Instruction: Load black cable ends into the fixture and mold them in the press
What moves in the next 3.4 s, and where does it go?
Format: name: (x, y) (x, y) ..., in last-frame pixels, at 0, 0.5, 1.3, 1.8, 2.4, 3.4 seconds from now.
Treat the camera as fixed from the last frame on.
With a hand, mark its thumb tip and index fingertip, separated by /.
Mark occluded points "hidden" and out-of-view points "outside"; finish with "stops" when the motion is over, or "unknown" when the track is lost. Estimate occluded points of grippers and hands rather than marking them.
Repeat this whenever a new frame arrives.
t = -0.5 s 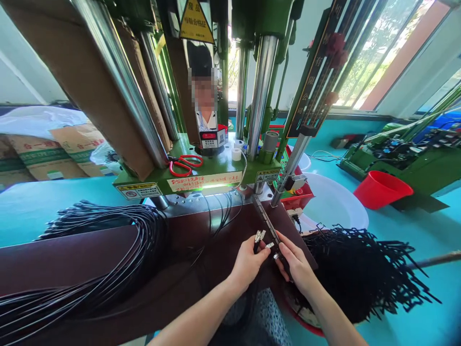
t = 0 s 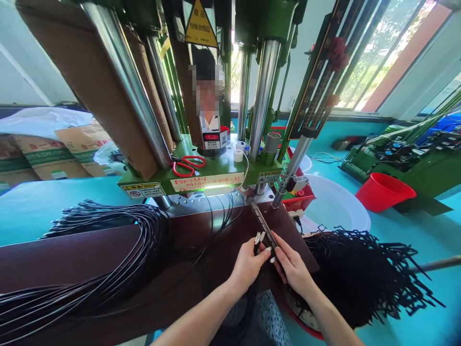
long metal fixture bar: (268, 231) (267, 231) (265, 232) (264, 232) (261, 233) (259, 236)
bunch of black cables with metal plugs: (257, 250) (258, 252) (253, 261) (255, 259) (253, 260) (252, 262)
left hand: (270, 248)/(265, 253) (270, 240)/(261, 258) (248, 226)/(246, 235) (263, 236)/(256, 246) (254, 229)/(248, 246) (245, 224)/(240, 239)

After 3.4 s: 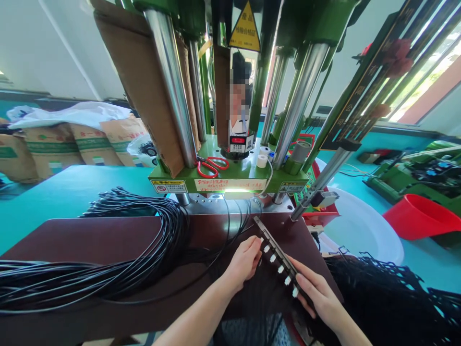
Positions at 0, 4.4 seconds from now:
long metal fixture bar: (277, 250) (253, 228)
bunch of black cables with metal plugs: (269, 279) (251, 250)
right hand: (297, 274)/(284, 256) (405, 303)/(390, 292)

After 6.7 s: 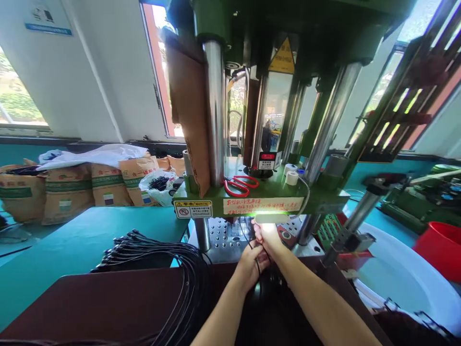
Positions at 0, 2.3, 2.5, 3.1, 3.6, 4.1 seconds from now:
long metal fixture bar: hidden (255, 222) (256, 229) (271, 243) (284, 254) (287, 259)
bunch of black cables with molded ends: (256, 261) (290, 285) (300, 307) outside (110, 263) (149, 255)
left hand: (266, 247)/(265, 241) (288, 261)/(296, 263) (297, 277)/(302, 281) outside (105, 245)/(111, 255) (154, 239)/(151, 270)

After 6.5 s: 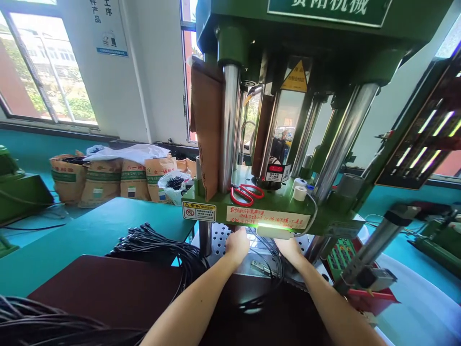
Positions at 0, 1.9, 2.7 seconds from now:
left hand: (246, 240)/(246, 234) (254, 235)/(255, 234) (258, 228)/(258, 229)

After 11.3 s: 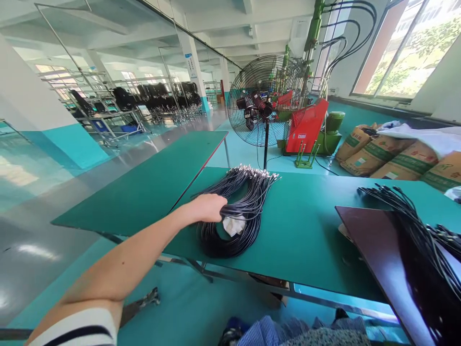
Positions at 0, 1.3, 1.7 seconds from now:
left hand: (219, 217)/(223, 215) (226, 236)/(236, 220) (221, 239)/(231, 229)

